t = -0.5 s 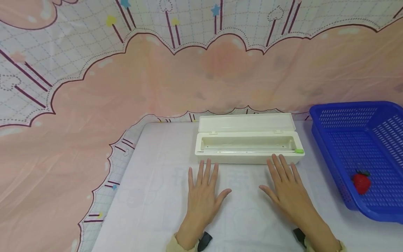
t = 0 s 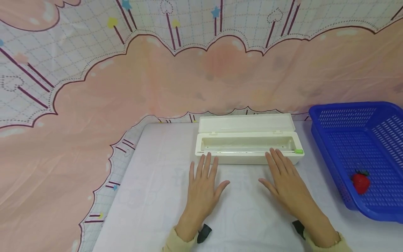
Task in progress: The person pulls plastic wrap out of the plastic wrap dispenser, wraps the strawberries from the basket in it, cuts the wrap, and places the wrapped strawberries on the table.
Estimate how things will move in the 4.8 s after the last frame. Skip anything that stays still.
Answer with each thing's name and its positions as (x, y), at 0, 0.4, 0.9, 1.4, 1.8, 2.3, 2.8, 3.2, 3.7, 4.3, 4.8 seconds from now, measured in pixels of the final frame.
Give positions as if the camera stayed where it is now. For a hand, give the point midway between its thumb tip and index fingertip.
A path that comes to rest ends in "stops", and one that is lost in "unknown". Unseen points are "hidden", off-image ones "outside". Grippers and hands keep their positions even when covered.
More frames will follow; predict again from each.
left hand: (219, 169) (217, 162) (219, 154) (219, 148) (219, 145) stops
right hand: (259, 165) (257, 159) (257, 156) (255, 150) (253, 148) (249, 145) (246, 144) (244, 145) (244, 147) (246, 147) (255, 145)

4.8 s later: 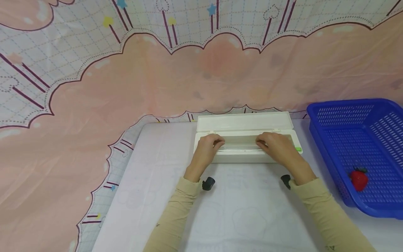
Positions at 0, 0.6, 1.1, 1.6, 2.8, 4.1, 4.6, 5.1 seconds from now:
left hand: (220, 142) (223, 142) (222, 142) (217, 141) (214, 136) (211, 142) (211, 142) (209, 138)
right hand: (253, 143) (258, 140) (257, 138) (257, 137) (264, 139) (272, 143) (273, 143) (275, 139)

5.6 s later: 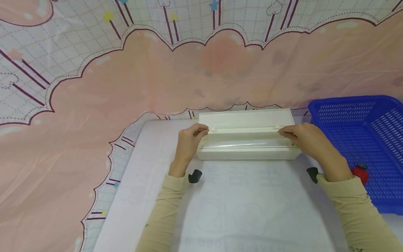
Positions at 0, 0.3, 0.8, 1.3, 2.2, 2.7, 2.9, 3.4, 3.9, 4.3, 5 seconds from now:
left hand: (205, 131) (213, 137) (220, 149) (213, 144) (205, 139) (205, 140) (205, 137) (204, 134) (203, 129) (200, 131) (199, 127)
right hand: (277, 134) (275, 133) (276, 132) (274, 131) (277, 132) (282, 132) (282, 133) (285, 136) (287, 131) (286, 127) (291, 125)

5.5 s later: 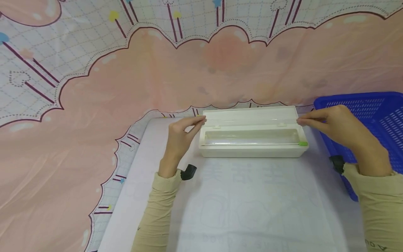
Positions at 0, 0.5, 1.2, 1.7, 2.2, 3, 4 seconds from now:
left hand: (200, 120) (199, 120) (198, 120) (198, 120) (196, 119) (192, 118) (193, 126)
right hand: (298, 123) (297, 121) (301, 120) (304, 119) (307, 116) (312, 114) (316, 118)

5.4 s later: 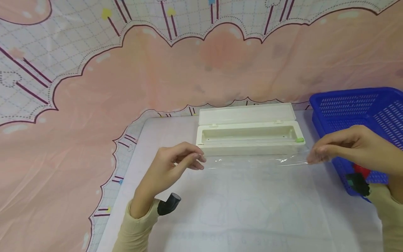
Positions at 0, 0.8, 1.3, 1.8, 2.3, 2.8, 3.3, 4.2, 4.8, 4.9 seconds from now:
clear plastic wrap: (254, 153) (253, 168) (253, 173) (253, 174) (253, 175) (253, 177) (253, 179) (252, 180) stops
left hand: (196, 158) (207, 181) (209, 187) (211, 191) (213, 193) (212, 194) (211, 201) (214, 203) (214, 208) (214, 208)
right hand: (311, 152) (301, 175) (294, 186) (291, 193) (290, 195) (293, 198) (291, 204) (286, 201) (284, 203) (283, 203)

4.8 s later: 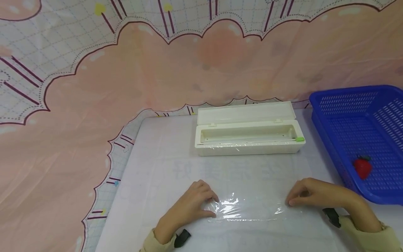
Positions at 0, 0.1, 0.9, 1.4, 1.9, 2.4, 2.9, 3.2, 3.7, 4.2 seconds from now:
right hand: (285, 203) (284, 204) (277, 197) (280, 203) (279, 198) (287, 188) (301, 177) (309, 169) (321, 159) (332, 157)

